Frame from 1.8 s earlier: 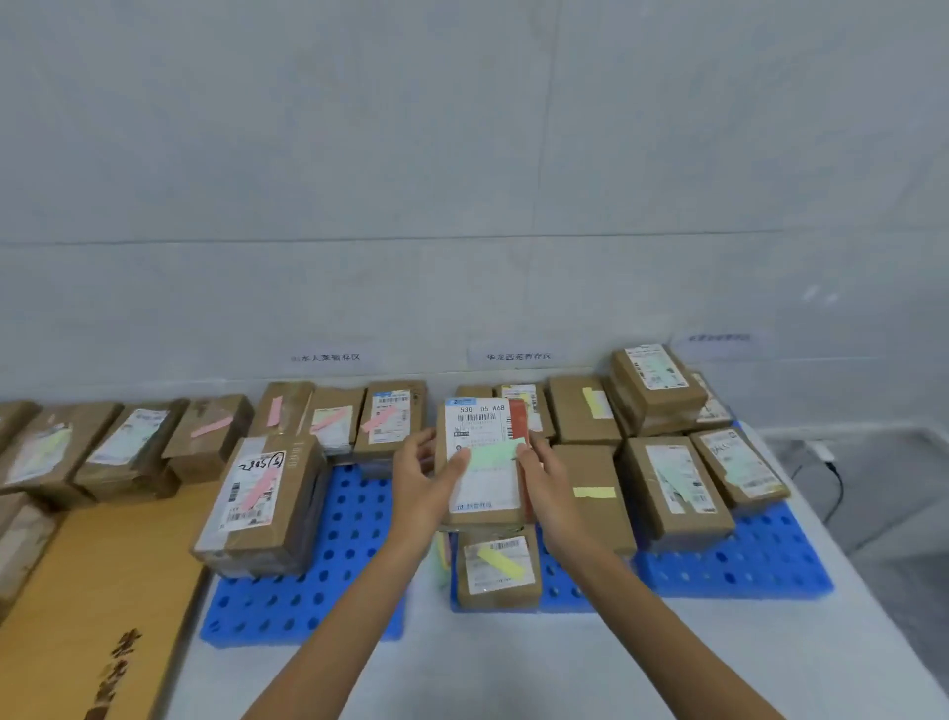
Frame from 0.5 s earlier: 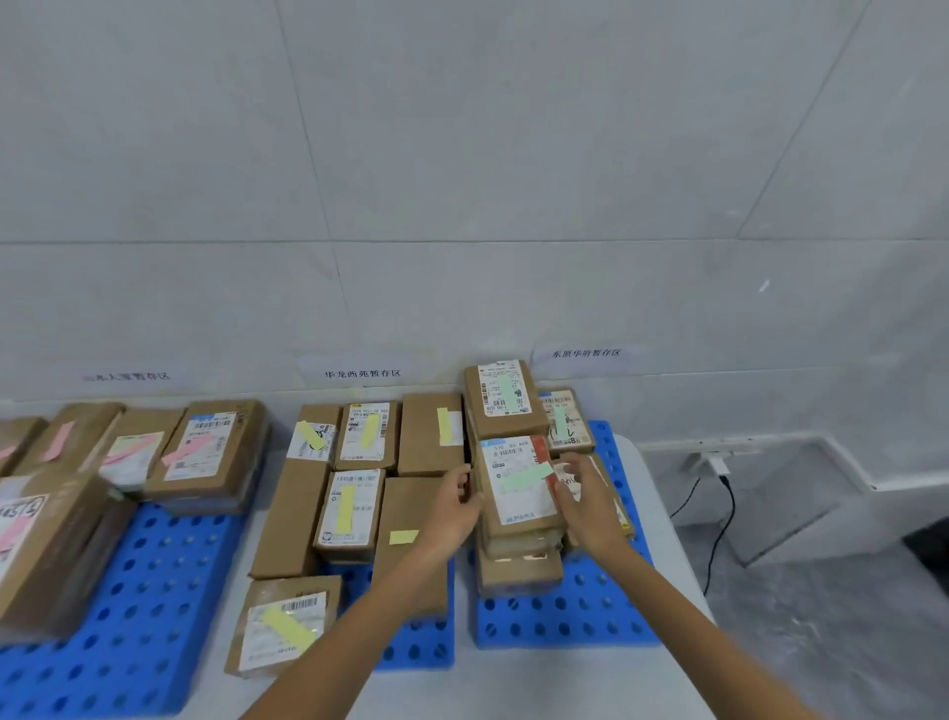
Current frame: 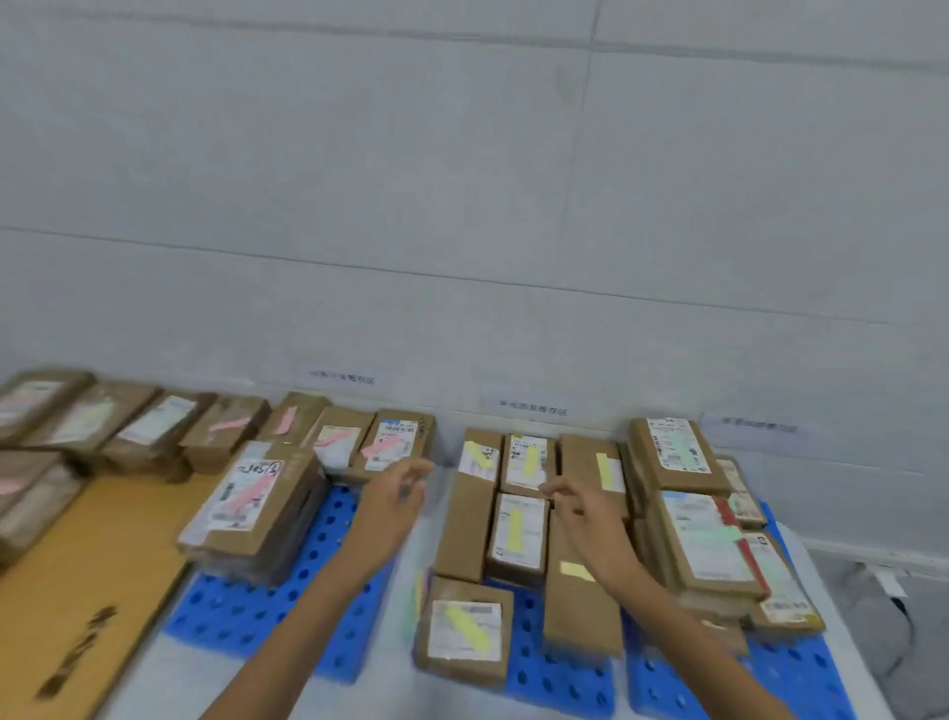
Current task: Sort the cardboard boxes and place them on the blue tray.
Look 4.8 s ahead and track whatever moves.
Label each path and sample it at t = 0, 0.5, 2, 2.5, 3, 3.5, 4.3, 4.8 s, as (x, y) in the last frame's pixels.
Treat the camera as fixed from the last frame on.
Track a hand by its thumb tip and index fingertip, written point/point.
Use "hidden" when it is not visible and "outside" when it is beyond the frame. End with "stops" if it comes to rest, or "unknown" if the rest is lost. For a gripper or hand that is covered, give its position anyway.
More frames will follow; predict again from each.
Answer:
long taped box with pink note: hidden outside outside outside (133, 583) (309, 548) (303, 541) (305, 528)
left hand: (424, 479)/(436, 469) outside outside outside (70, 613)/(38, 625) (214, 537)/(224, 511) (132, 569)/(156, 533) outside
right hand: (553, 495)/(538, 493) (129, 574)/(96, 588) outside outside (148, 615)/(179, 587) (316, 558)/(334, 563) (327, 532)/(324, 524) (47, 545)/(6, 560)

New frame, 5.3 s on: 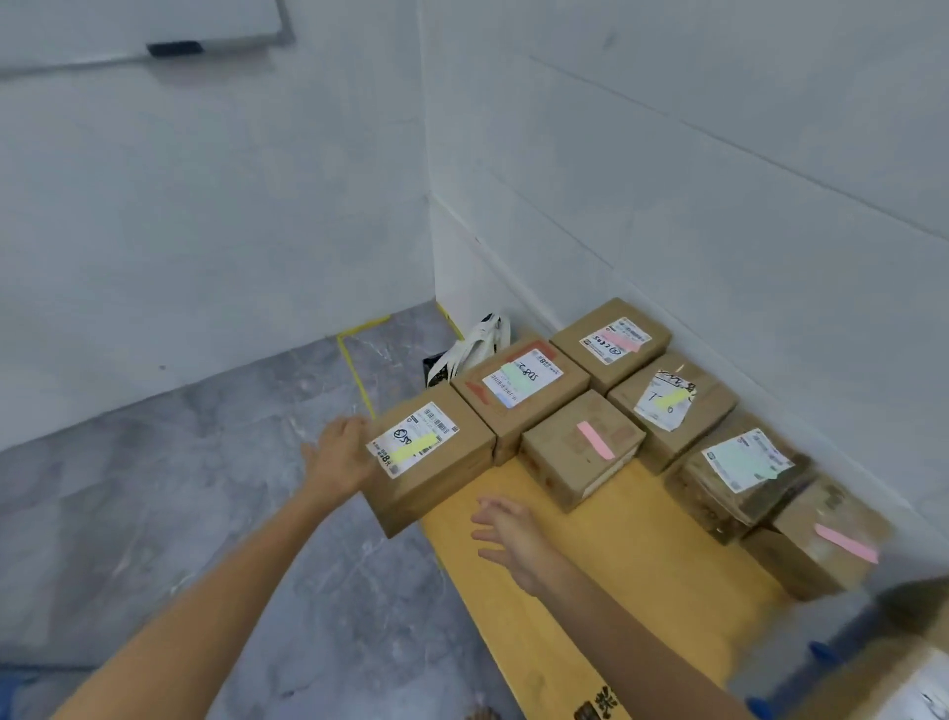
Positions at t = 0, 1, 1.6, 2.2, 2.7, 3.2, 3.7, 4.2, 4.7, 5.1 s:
large box with yellow note and circled number: (420, 451) (558, 563) outside outside outside outside outside stops
small taped box with pink note: (823, 540) (823, 540) (823, 540) (823, 540) (823, 540) (823, 540) (823, 540) (823, 540) (816, 536) outside
left hand: (377, 457)/(366, 427) (561, 668)/(492, 586) outside outside outside outside outside (815, 555)/(818, 543) (810, 525)/(801, 514) outside
right hand: (480, 509)/(470, 504) (597, 664)/(651, 590) outside unknown

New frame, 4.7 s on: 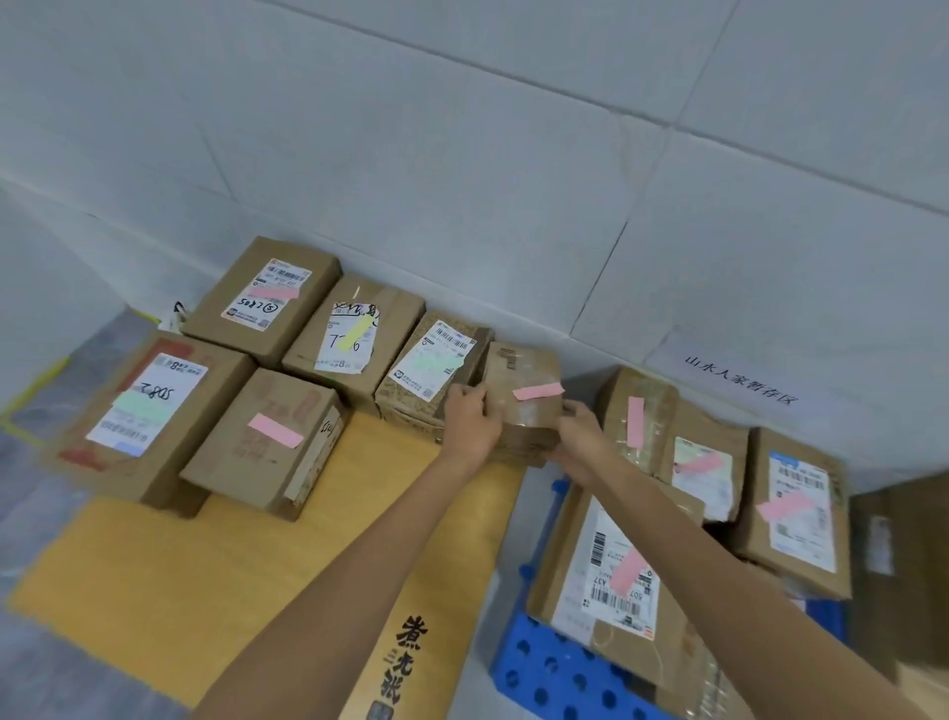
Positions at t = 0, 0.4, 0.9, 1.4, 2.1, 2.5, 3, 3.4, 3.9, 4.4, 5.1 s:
small taped box with pink note: (523, 398) (630, 370) (731, 433) (743, 447) (726, 439) stops
worn patterned box with green note: (434, 371) (434, 371) (434, 371) (434, 371) (434, 371) (447, 414) (493, 429) (913, 621) outside outside outside
left hand: (498, 405)/(493, 395) (595, 403)/(586, 370) (723, 455)/(736, 429) (674, 472)/(680, 443) (390, 427)/(396, 388) (378, 417)/(384, 418) (459, 433)/(447, 432) (933, 669)/(908, 664) outside outside outside
right hand: (540, 420)/(548, 406) (696, 449)/(696, 412) (798, 519)/(805, 463) (832, 525)/(820, 474) (460, 432)/(470, 396) (447, 470)/(471, 441) (538, 493)/(549, 476) outside outside outside outside

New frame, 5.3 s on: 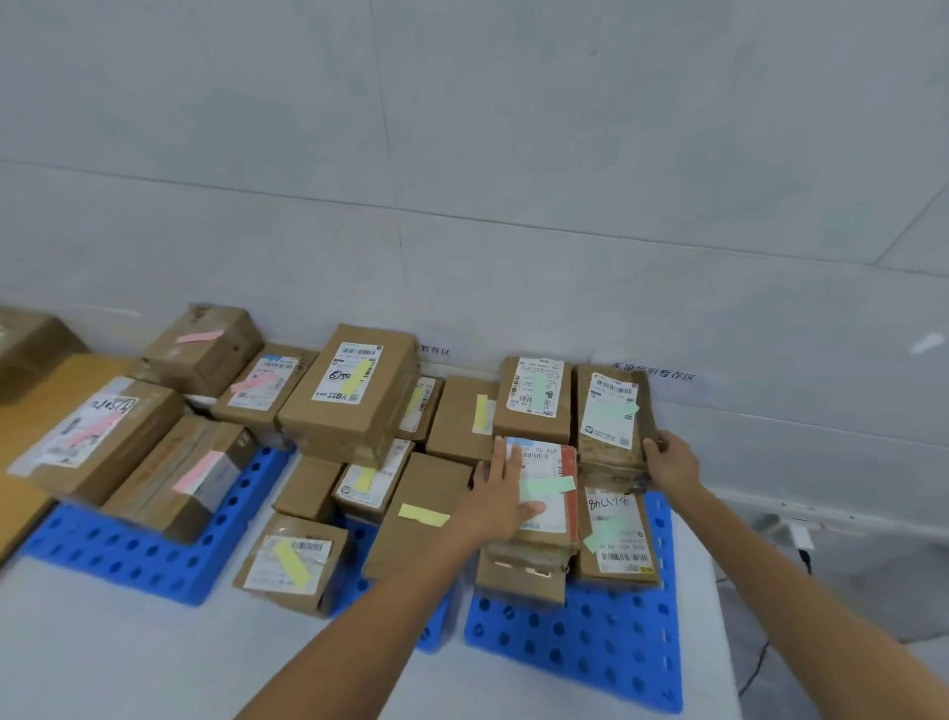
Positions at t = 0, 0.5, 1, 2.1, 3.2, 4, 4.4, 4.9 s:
worn patterned box with green note: (614, 422) (632, 412) stops
box with faint red print and pink note: outside outside outside outside outside (64, 393) (97, 409) (100, 407)
left hand: (541, 504)/(515, 442) (381, 513)/(372, 475) (35, 696)/(19, 664) outside outside outside (2, 387)/(31, 366) outside
right hand: (648, 442)/(647, 442) (432, 451)/(421, 437) (202, 620)/(198, 612) outside outside (34, 379)/(48, 374) (61, 397)/(98, 391) outside

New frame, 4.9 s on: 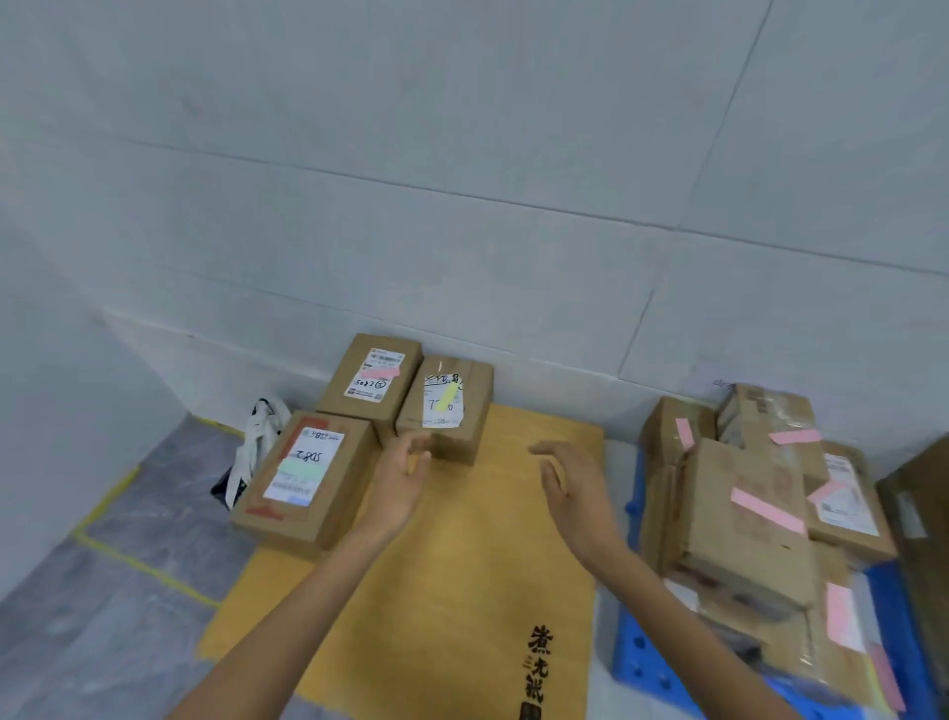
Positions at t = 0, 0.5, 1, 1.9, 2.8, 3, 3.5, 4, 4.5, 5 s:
large red-printed box with green note: (307, 478) (317, 491) (389, 435) outside outside outside outside outside outside outside
left hand: (427, 455)/(431, 439) (282, 497)/(267, 501) (341, 408)/(314, 406) outside outside outside outside outside outside (653, 508)/(663, 501)
right hand: (542, 463)/(528, 452) (317, 505)/(333, 481) (418, 480)/(415, 425) outside outside outside outside outside outside (845, 482)/(812, 493)

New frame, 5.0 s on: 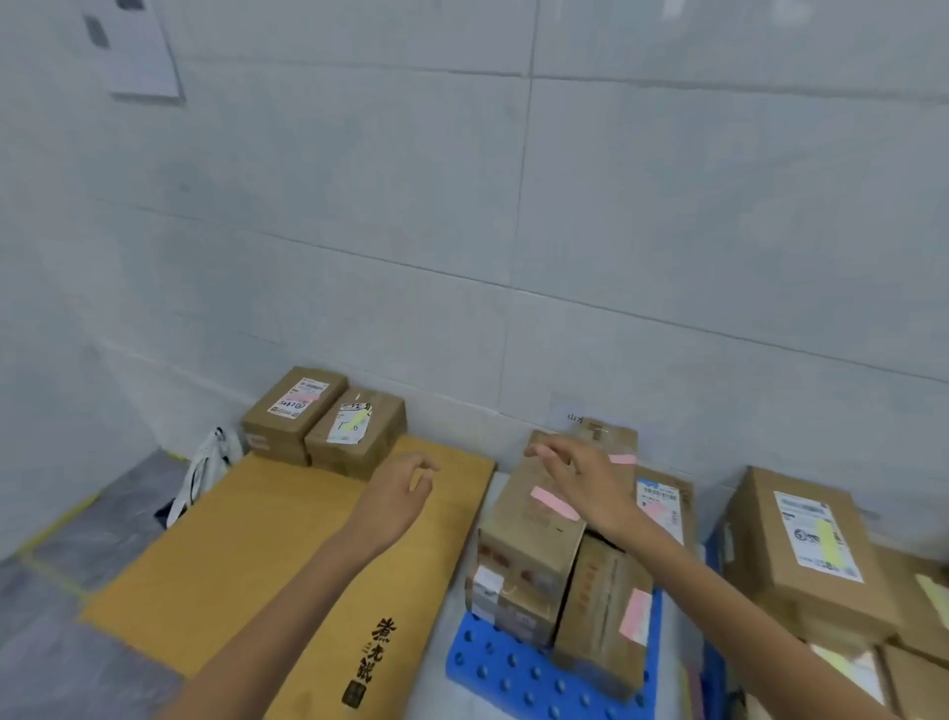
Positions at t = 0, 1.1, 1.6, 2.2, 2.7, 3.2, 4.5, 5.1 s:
box with scribbled label and yellow note: (356, 430) (346, 418) (349, 447) (438, 383) (719, 455) (871, 499) outside outside
left hand: (427, 475)/(439, 472) (323, 430)/(334, 417) (324, 468)/(314, 451) (411, 396)/(394, 375) (665, 453)/(655, 416) (815, 505)/(803, 465) (851, 603)/(851, 553) (599, 436)/(593, 422)
right hand: (537, 447)/(523, 459) (356, 409)/(368, 403) (364, 459)/(369, 449) (481, 422)/(491, 396) (777, 514)/(796, 486) outside/(942, 541) outside (726, 484)/(707, 478)

